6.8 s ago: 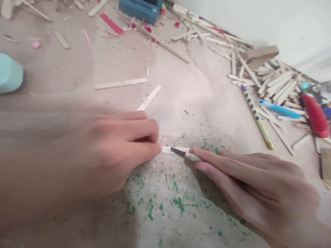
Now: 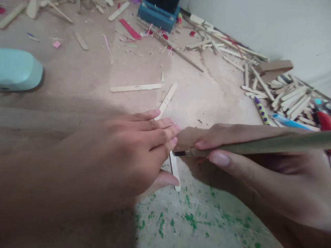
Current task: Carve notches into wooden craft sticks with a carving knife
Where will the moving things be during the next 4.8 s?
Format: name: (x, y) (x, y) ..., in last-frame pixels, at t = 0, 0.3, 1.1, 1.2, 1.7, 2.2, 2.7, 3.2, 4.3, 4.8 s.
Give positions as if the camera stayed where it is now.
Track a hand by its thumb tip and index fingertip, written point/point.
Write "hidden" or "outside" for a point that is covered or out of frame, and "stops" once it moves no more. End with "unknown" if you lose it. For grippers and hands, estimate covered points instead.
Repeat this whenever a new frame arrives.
carving knife with olive wooden handle: hidden (244, 137) (243, 147) (243, 148) (236, 145) (231, 145) (228, 146) (227, 148) (231, 147) (238, 146)
left hand: (183, 168)/(177, 141) (184, 165)/(177, 139) (182, 169)/(180, 140) (182, 169)/(179, 141) (181, 169)/(180, 142) (178, 166)/(179, 142) (178, 167)/(177, 143) (174, 166)/(175, 145) (181, 183)/(175, 139) (166, 167)/(181, 151)

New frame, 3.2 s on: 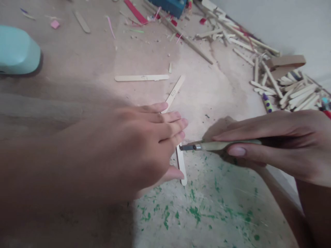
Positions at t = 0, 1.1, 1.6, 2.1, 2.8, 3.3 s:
carving knife with olive wooden handle: (238, 144) (243, 143) (249, 142) (243, 143) (243, 155) (245, 148)
left hand: (180, 161)/(180, 140) (187, 178)/(181, 134) (172, 162)/(187, 146) unknown
right hand: (220, 154)/(209, 141) (226, 159)/(210, 140) (227, 156)/(208, 141) (229, 159)/(213, 147) (223, 163)/(203, 154) (227, 157)/(212, 146)

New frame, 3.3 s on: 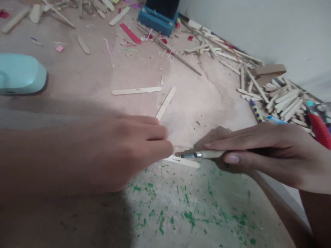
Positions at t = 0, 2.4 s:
carving knife with olive wooden handle: (230, 152) (290, 132)
right hand: (216, 161)/(201, 151) (236, 126)/(230, 131)

